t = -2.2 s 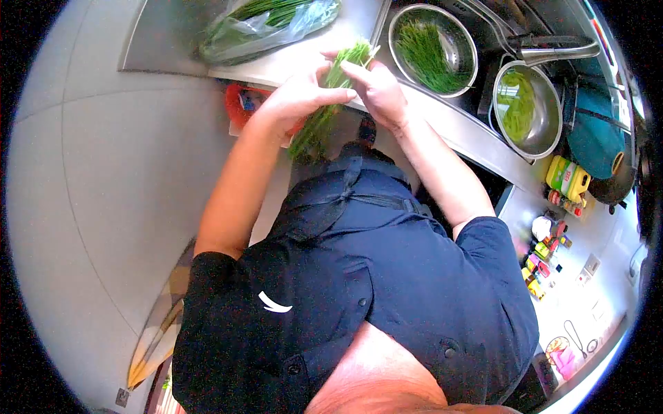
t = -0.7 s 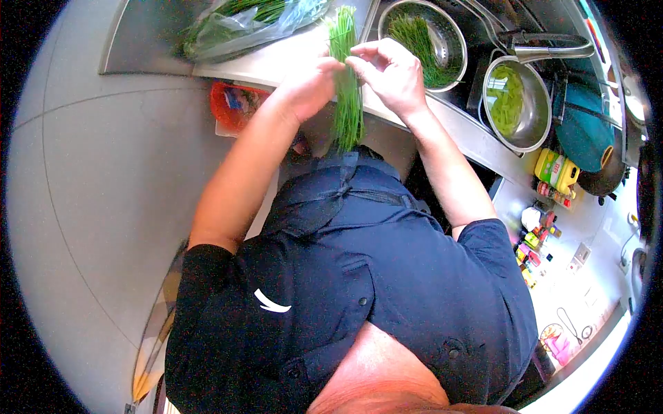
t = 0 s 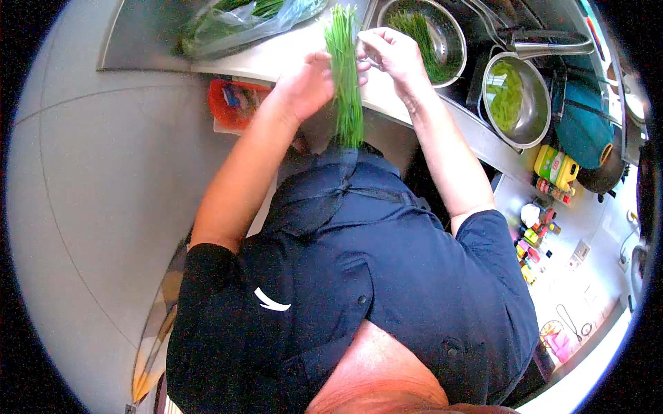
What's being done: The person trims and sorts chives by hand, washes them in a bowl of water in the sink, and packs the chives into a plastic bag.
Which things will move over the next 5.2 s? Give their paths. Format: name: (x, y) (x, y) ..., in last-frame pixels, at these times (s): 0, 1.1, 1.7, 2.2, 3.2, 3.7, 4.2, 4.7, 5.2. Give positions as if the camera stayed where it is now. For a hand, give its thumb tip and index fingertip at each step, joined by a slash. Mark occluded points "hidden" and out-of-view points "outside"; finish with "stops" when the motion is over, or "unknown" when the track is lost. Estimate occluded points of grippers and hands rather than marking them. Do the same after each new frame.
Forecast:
bunch of green chives: (346, 79) (350, 80) (350, 81) (342, 79) (322, 91) (210, 139) (200, 156) (257, 121) (255, 113)
left hand: (334, 49)/(359, 46) (328, 49)/(350, 50) (339, 56)/(356, 54) (345, 59)/(355, 53) (337, 69)/(337, 65) (202, 127)/(206, 113) (190, 149)/(199, 129) (246, 107)/(269, 95) (257, 99)/(268, 90)
right hand: (364, 35)/(362, 40) (350, 53)/(354, 50) (347, 52)/(349, 44) (350, 46)/(354, 44) (353, 19)/(352, 22) (278, 44)/(280, 48) (248, 116)/(246, 102) (265, 99)/(259, 93) (307, 65)/(306, 59)

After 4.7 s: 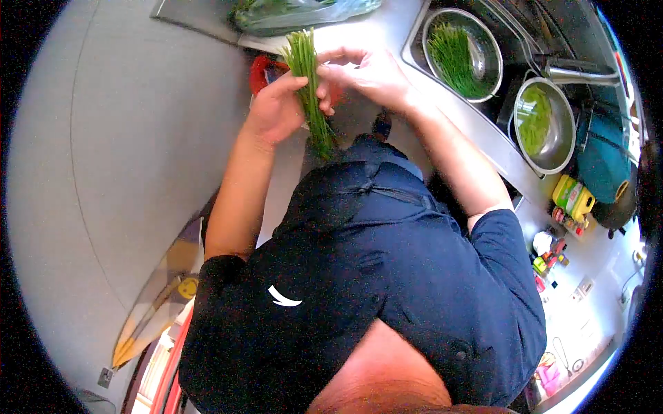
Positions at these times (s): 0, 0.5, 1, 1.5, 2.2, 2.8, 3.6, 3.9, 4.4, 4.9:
bunch of green chives: (310, 93) (305, 87) (246, 119) (261, 76) (414, 54) (407, 49) (395, 49) (394, 52) (389, 61) (386, 67)
left hand: (302, 77)/(326, 70) (311, 74)/(322, 69) (247, 106)/(255, 100) (235, 47)/(250, 33) (401, 17)/(406, 12) (398, 21)/(401, 15) (388, 20)/(389, 14) (384, 23)/(387, 17) (376, 25)/(381, 22) (385, 31)/(381, 26)
right hand: (324, 71)/(316, 67) (368, 50)/(365, 45) (318, 47)/(317, 44) (323, 67)/(322, 54) (444, 70)/(447, 60) (432, 67)/(429, 58) (419, 66)/(420, 58) (419, 61)/(423, 54) (433, 43)/(427, 44) (425, 47)/(420, 41)

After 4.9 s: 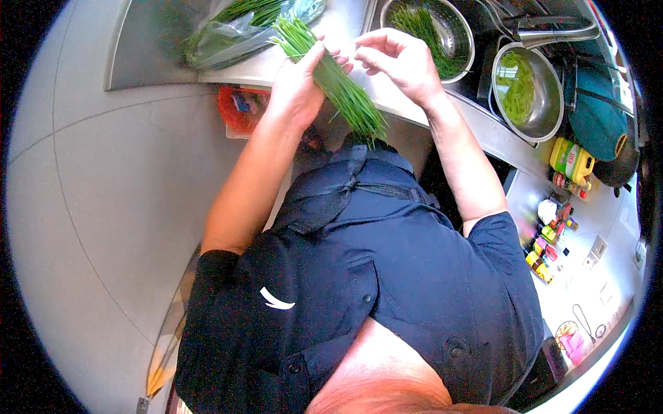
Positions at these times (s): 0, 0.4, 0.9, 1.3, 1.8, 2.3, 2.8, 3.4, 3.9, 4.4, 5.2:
bunch of green chives: (333, 79) (327, 78) (319, 83) (236, 121) (193, 164) (233, 117) (374, 58) (389, 39) (373, 35) (371, 31) (379, 38)
left hand: (321, 44)/(320, 37) (326, 49)/(321, 39) (318, 57)/(312, 45) (227, 99)/(218, 88) (174, 154)/(169, 146) (197, 102)/(194, 91) (337, 28)/(343, 28) (370, 13)/(366, 12) (361, 12)/(350, 8) (345, 8)/(341, 4) (366, 11)/(358, 7)
right hand: (364, 50)/(359, 44) (357, 69)/(346, 60) (348, 61)/(349, 57) (304, 84)/(307, 80) (258, 121)/(263, 109) (311, 87)/(315, 85) (470, 82)/(466, 76) (417, 71)/(418, 62) (406, 57)/(404, 52) stops

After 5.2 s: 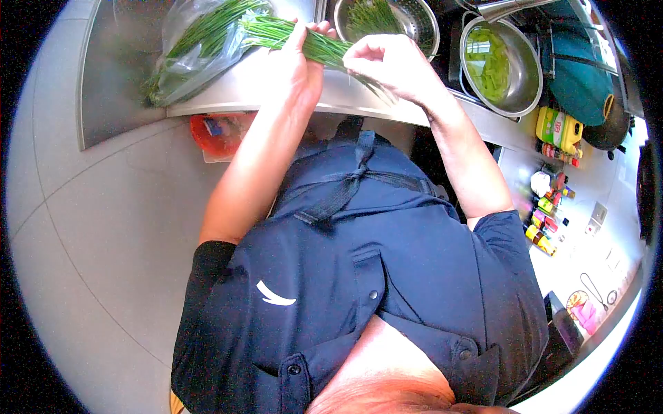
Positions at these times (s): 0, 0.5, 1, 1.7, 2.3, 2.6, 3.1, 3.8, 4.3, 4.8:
bunch of green chives: (319, 49) (315, 49) (305, 45) (300, 46) (305, 48) (305, 48) (296, 50) (170, 164) (157, 205) (210, 124)
left hand: (301, 22)/(295, 19) (291, 27)/(287, 22) (278, 25)/(272, 20) (272, 27)/(268, 22) (268, 31)/(266, 27) (273, 32)/(270, 27) (268, 31)/(266, 26) (131, 172)/(129, 166) (128, 222)/(125, 217) (158, 127)/(159, 123)
right hand: (352, 65)/(351, 61) (355, 62)/(349, 52) (344, 68)/(337, 73) (335, 78)/(329, 83) (342, 74)/(331, 77) (342, 64)/(327, 71) (335, 69)/(323, 77) (238, 147)/(242, 142) (225, 144)/(225, 135) (317, 68)/(314, 64)

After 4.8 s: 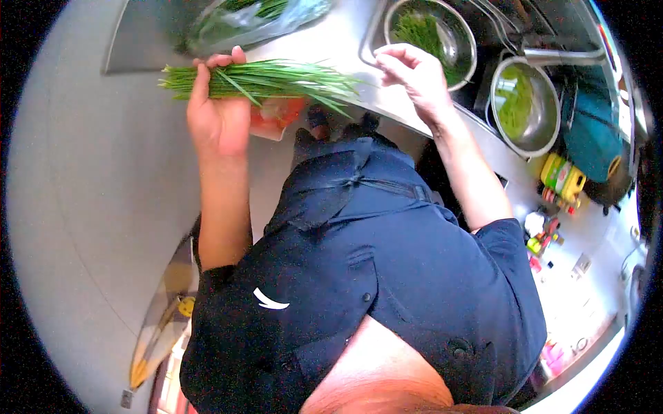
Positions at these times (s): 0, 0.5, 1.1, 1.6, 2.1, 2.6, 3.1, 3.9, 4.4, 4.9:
bunch of green chives: (257, 81) (380, 57) (398, 59) (388, 58) (381, 50) (390, 51) (384, 53) (161, 158) (198, 122) (353, 54)
left hand: (200, 67)/(202, 63) (345, 10)/(344, 4) (367, 6)/outside (359, 9)/(359, 3) (355, 8)/(354, 0) (361, 11)/(356, 3) (366, 16)/(364, 9) (122, 159)/(119, 151) (157, 122)/(152, 112) (324, 29)/(323, 15)
right hand: (381, 59)/(376, 55) (472, 99)/(467, 91) (471, 91)/(468, 76) (454, 86)/(448, 81) (468, 92)/(463, 77) (448, 91)/(445, 82) (446, 77)/(446, 75) (280, 113)/(278, 110) (281, 76)/(280, 77) (423, 90)/(417, 75)

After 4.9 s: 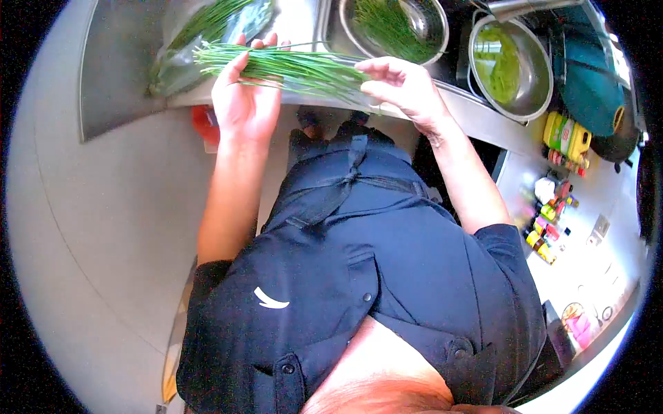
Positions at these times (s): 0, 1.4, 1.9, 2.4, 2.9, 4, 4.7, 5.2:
bunch of green chives: (284, 67) (330, 54) (332, 52) (330, 50) stops
left hand: (244, 54)/(245, 38) (296, 35)/(293, 29) (303, 36)/(299, 29) (295, 34)/(294, 29) (298, 33)/(298, 27) (294, 33)/(296, 28) (295, 31)/(294, 28) (299, 29)/(295, 24)
right hand: (366, 84)/(359, 68) (411, 78)/(414, 69) (384, 78)/(383, 71) (386, 78)/(393, 73) (384, 72)/(390, 66) (384, 76)/(385, 66) stops

